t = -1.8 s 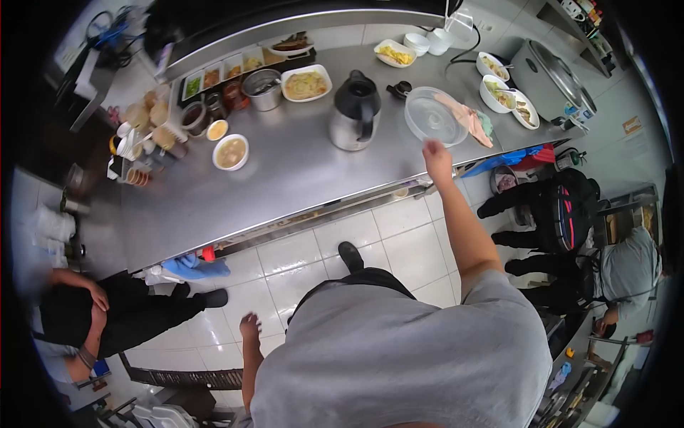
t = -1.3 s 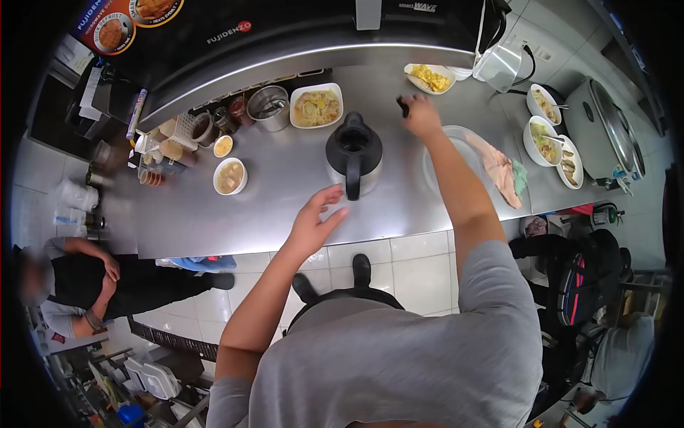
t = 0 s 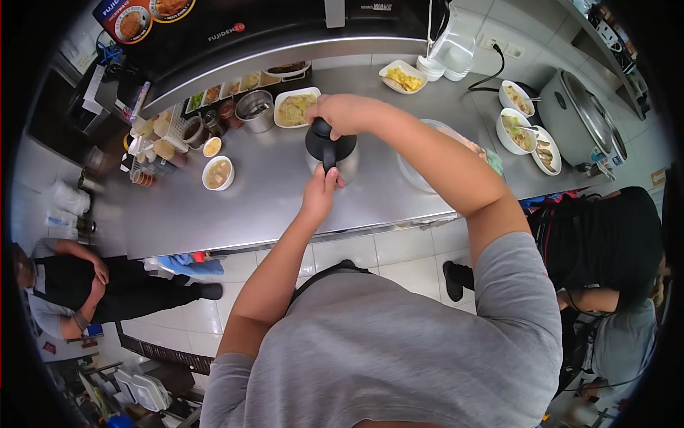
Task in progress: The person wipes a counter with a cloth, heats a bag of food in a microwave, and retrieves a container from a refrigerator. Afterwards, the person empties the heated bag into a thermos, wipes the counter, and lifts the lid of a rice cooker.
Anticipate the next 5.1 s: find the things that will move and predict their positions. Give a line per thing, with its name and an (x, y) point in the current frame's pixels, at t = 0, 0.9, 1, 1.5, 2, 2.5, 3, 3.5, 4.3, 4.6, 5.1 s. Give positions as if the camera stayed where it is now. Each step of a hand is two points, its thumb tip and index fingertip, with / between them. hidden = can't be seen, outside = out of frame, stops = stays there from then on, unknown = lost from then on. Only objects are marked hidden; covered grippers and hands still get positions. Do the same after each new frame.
steel thermos jug with black top: (330, 151) (332, 149) (332, 149) (332, 150) (332, 161) (307, 172) (300, 181) (309, 176) (344, 126) (372, 114) (343, 95)
black thermos lid: (322, 127) (324, 127) (326, 128) (325, 129) (318, 131) (304, 153) (296, 167) (304, 158) (343, 100) (386, 91) hidden
clear round plastic container: (425, 160) (425, 160) (425, 160) (425, 160) (425, 160) (423, 153) (468, 94) (455, 103) stops
pink and green cloth: (481, 154) (481, 154) (481, 154) (481, 154) (481, 154) (481, 154) (481, 154) (365, 112) (410, 171) (395, 110) (374, 115)
left hand: (334, 168)/(336, 175) (333, 168)/(336, 176) (333, 168)/(335, 176) (332, 168)/(334, 175) (306, 173)/(308, 179) (275, 178)/(273, 179) (281, 181)/(279, 178) (293, 193)/(282, 196) (337, 119)/(330, 131) (372, 110)/(376, 127) (360, 89)/(367, 98)
right hand: (339, 135)/(313, 122) (314, 118)/(340, 115) (315, 115)/(340, 110) (339, 134)/(318, 116) (315, 149)/(320, 120) (406, 177)/(402, 163) (469, 115)/(476, 109) (349, 110)/(359, 103) (408, 183)/(403, 169) (407, 115)/(414, 97) (384, 124)/(379, 118)

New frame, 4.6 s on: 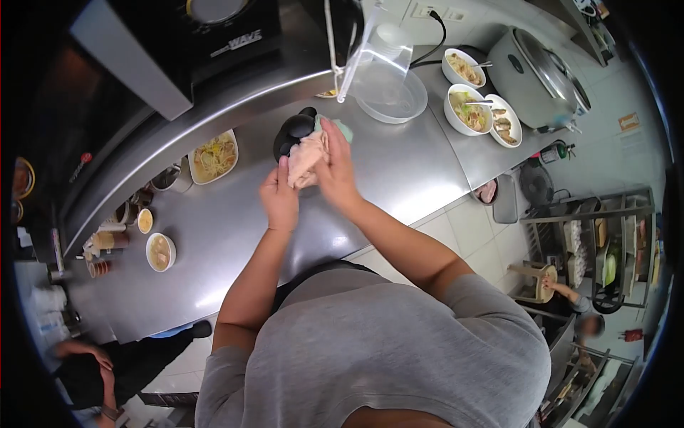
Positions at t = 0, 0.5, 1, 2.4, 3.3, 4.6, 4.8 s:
steel thermos jug with black top: (293, 143) (257, 123) (251, 104) stops
pink and green cloth: (314, 151) (299, 149) (356, 159) (211, 241) (224, 228) stops
left hand: (286, 160)/(297, 178) (268, 125)/(282, 130) (340, 162)/(372, 163) (150, 304)/(152, 291) (173, 288)/(155, 292) (335, 213)/(332, 192) (336, 207)/(332, 187)
right hand: (331, 154)/(335, 126) (307, 161)/(300, 155) (360, 168)/(361, 156) (224, 248)/(228, 224) (372, 199)/(382, 185) (415, 315)/(424, 306) (410, 343)/(417, 339)

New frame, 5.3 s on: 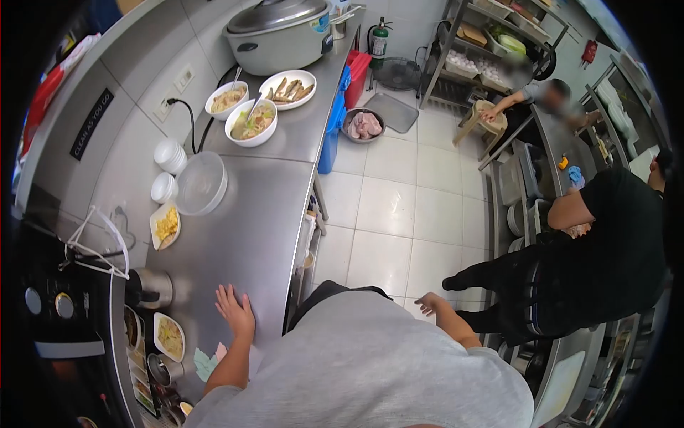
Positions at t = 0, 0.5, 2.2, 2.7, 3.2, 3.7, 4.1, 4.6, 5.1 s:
left hand: (244, 297)/(229, 286) (297, 207)/(294, 208) unknown
right hand: (411, 301)/(418, 306) (387, 206)/(389, 200) unknown

